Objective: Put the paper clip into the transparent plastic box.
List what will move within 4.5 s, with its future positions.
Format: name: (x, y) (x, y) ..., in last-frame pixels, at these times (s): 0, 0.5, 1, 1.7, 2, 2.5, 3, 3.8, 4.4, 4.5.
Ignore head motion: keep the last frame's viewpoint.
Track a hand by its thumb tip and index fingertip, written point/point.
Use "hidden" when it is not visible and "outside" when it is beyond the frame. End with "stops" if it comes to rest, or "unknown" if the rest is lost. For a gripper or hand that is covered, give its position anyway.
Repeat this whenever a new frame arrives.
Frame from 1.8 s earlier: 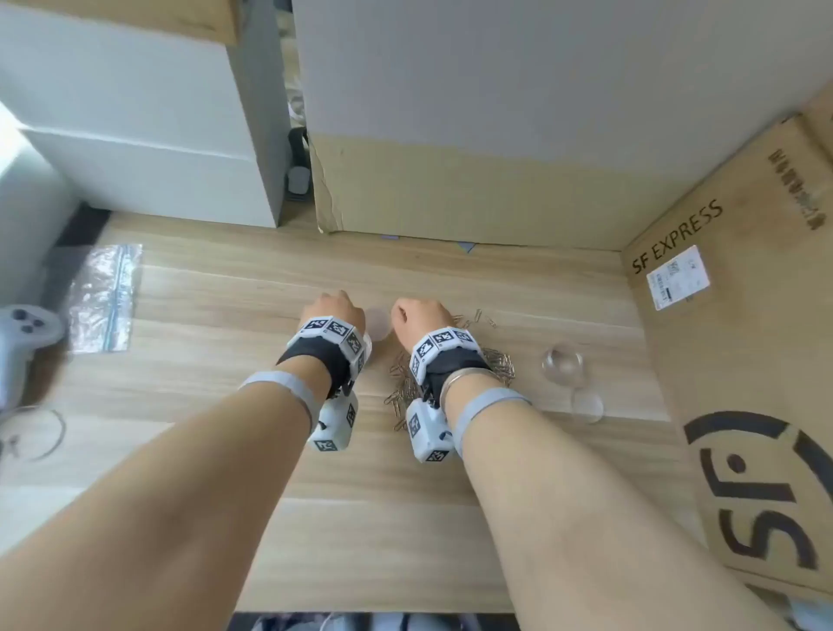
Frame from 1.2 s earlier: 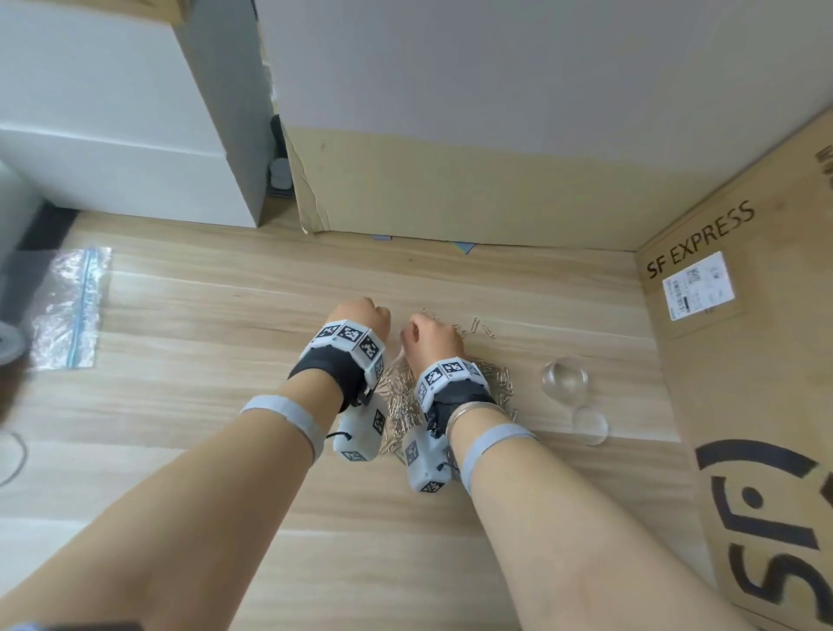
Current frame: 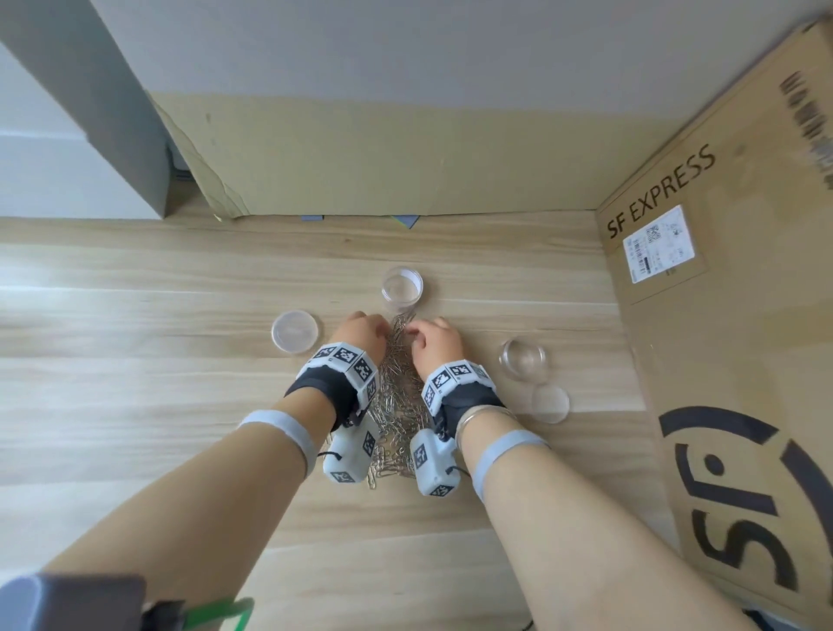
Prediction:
bunch of silver paper clips: (396, 403) (396, 403) (396, 403) (397, 382) (399, 366) (407, 344) (402, 294) (403, 289) (404, 410) (404, 410)
left hand: (374, 332)/(387, 326) (370, 344)/(366, 320) (368, 324)/(373, 286) (381, 412)/(393, 344) (382, 376)/(392, 344) (374, 360)/(385, 348) (376, 360)/(384, 350) (404, 291)/(411, 281) (399, 274)/(406, 273) (385, 277)/(387, 281)
right hand: (423, 338)/(405, 330) (417, 344)/(398, 318) (432, 315)/(419, 288) (401, 409)/(402, 347) (407, 379)/(399, 350) (412, 338)/(407, 328) (402, 296)/(393, 287) (453, 309)/(451, 329) (456, 335)/(447, 341) (460, 341)/(453, 337)

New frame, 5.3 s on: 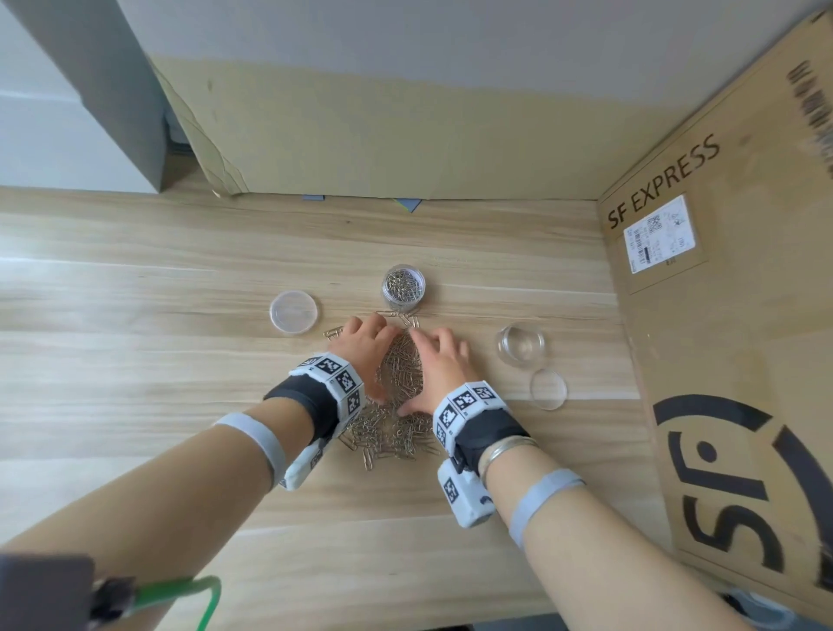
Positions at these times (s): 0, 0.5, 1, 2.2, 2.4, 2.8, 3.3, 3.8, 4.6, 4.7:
bunch of silver paper clips: (400, 375) (402, 351) (406, 302) (397, 387) (397, 387) (397, 387) (397, 387) (395, 358) (410, 267) (407, 270)
left hand: (388, 400)/(397, 324) (394, 359)/(397, 337) (391, 307)/(396, 298) (408, 263)/(411, 259) (382, 246)/(396, 246) (363, 322)/(378, 304) (365, 408)/(396, 344) (381, 367)/(392, 341) (385, 356)/(391, 340) (385, 359)/(392, 339)
right hand: (399, 414)/(412, 331) (412, 358)/(402, 336) (415, 309)/(403, 294) (445, 281)/(432, 285) (441, 294)/(434, 286) (397, 355)/(414, 316) (404, 408)/(419, 330) (411, 370)/(399, 351) (410, 271)/(404, 266) (406, 274)/(401, 268)

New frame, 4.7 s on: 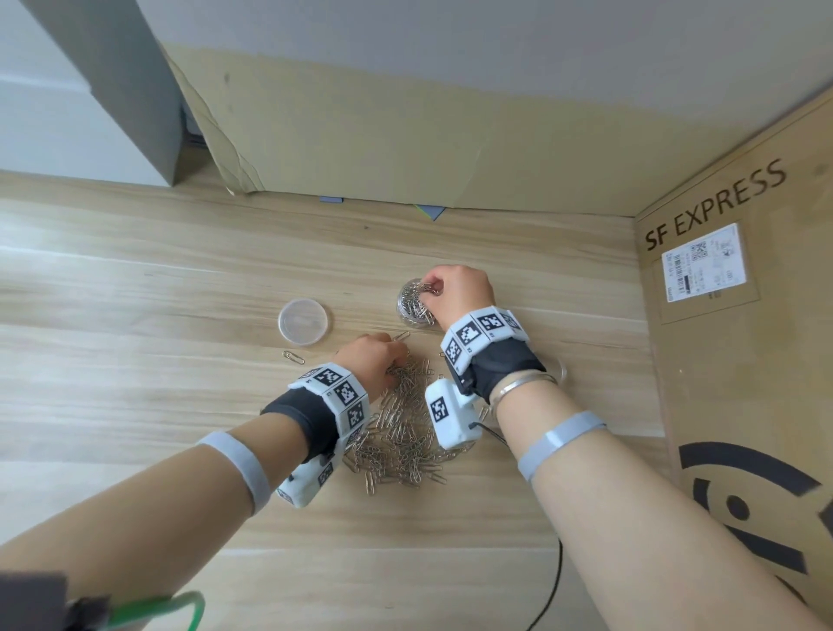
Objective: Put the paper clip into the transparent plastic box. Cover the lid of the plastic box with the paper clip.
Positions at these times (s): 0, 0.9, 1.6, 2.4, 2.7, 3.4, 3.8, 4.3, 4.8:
round transparent plastic box: (414, 303) (414, 303) (414, 303) (414, 303) (414, 303) (414, 303) (413, 301) (315, 289) (255, 303)
bunch of silver paper clips: (426, 289) (394, 431) stops
left hand: (395, 377)/(404, 356) (412, 344)/(414, 349) (431, 294)/(440, 273) (405, 320)/(400, 279) (399, 302)/(395, 294) (392, 309)/(401, 276) (414, 328)/(408, 276) (330, 315)/(310, 263) (281, 326)/(250, 282)
right hand: (424, 290)/(419, 282) (441, 289)/(437, 291) (472, 312)/(462, 308) (436, 309)/(428, 299) (430, 303)/(428, 299) (438, 305)/(440, 287) (447, 297)/(440, 282) (355, 315)/(350, 290) (295, 340)/(300, 285)

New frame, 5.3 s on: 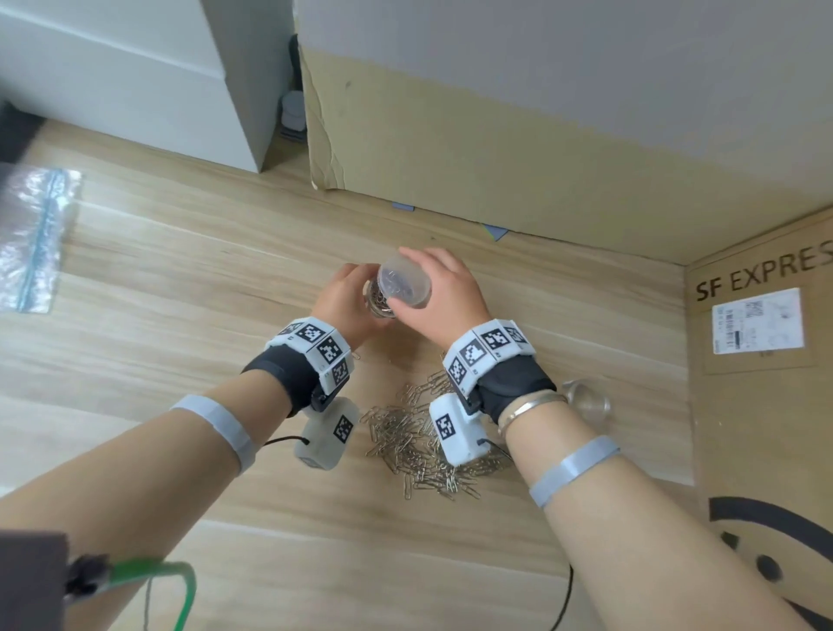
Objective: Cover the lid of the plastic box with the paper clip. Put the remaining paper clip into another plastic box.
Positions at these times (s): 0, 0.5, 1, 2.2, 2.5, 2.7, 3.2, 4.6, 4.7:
round transparent plastic box: (384, 297) (410, 302) (420, 312) (401, 222) stops
round translucent plastic lid: (404, 280) (417, 299) (428, 308) (400, 218) stops
round transparent plastic box: (587, 402) (587, 402) (587, 402) (587, 402) (587, 402) (587, 402) (587, 402) (466, 327) (466, 327)
left hand: (397, 319)/(383, 272) (411, 324)/(404, 275) (429, 335)/(416, 281) (408, 245)/(390, 200) (412, 247)/(393, 185) (422, 244)/(424, 187) (466, 353)/(482, 326) (408, 338)/(422, 321) (392, 336)/(411, 315)
right hand: (392, 297)/(403, 247) (406, 318)/(411, 267) (411, 286)/(456, 288) (428, 206)/(416, 222) (433, 218)/(426, 214) (475, 239)/(460, 228) (523, 352)/(502, 334) (457, 322)/(476, 299) (501, 323)/(501, 309)

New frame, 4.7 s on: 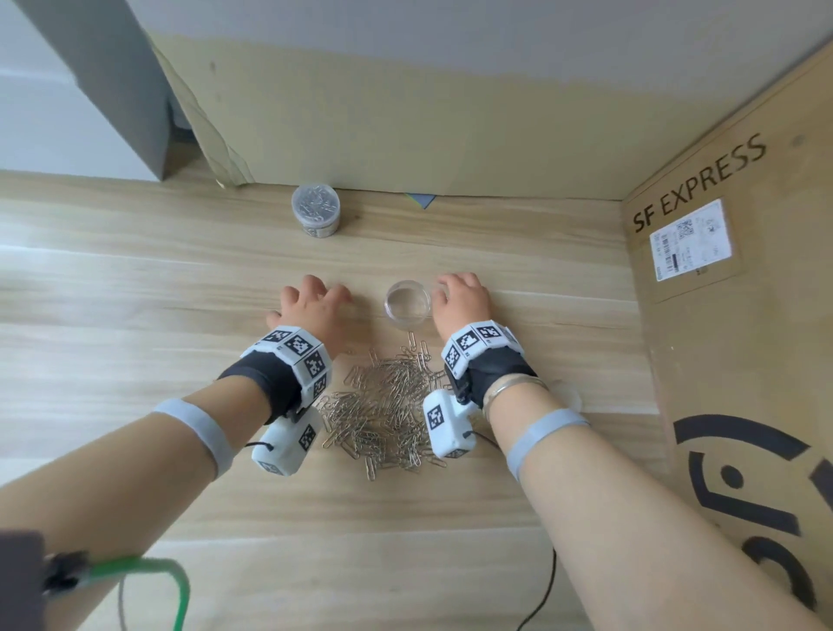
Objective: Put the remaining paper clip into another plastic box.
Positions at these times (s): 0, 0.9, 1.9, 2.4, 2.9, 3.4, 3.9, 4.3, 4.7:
bunch of silver paper clips: (384, 407) (384, 407) (396, 381) (404, 352) (399, 284) (396, 403) stops
left hand: (329, 323)/(348, 298) (341, 377)/(348, 354) (385, 397)/(389, 353) (390, 356)/(393, 348) (382, 288)/(385, 284) (393, 287)/(396, 281) (400, 263)/(410, 266) (382, 315)/(394, 266) (390, 317)/(393, 272)
right hand: (438, 290)/(439, 276) (477, 405)/(482, 378) (401, 400)/(396, 362) (413, 360)/(405, 337) (403, 295)/(396, 282) (434, 264)/(419, 269) (429, 330)/(435, 306) (391, 334)/(414, 326) (400, 327)/(412, 330)

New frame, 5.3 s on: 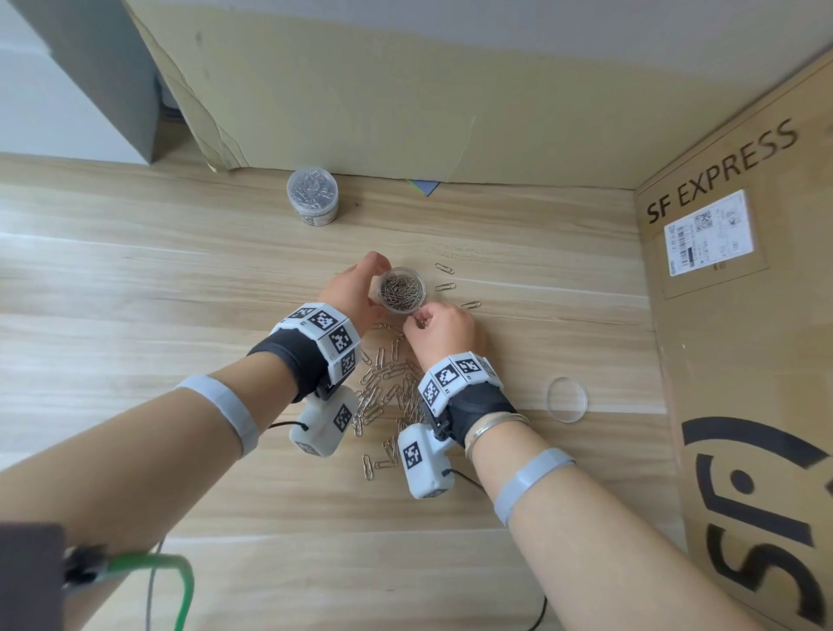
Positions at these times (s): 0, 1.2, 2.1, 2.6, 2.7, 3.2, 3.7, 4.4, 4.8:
bunch of silver paper clips: (388, 394) (388, 394) (397, 403) (390, 377) (392, 374) (397, 364) (390, 286) (400, 398) (400, 398)
left hand: (384, 310)/(386, 270) (372, 356)/(387, 344) (346, 449)/(384, 360) (378, 390)/(389, 341) (378, 379)/(390, 348) (379, 366)/(384, 352) (373, 299)/(375, 289) (408, 278)/(413, 270) (360, 282)/(371, 286)
right hand: (405, 319)/(410, 330) (433, 356)/(416, 336) (420, 462)/(439, 355) (397, 399)/(391, 359) (395, 391)/(389, 362) (407, 370)/(396, 364) (412, 285)/(396, 283) (460, 279)/(448, 290) (444, 332)/(429, 329)

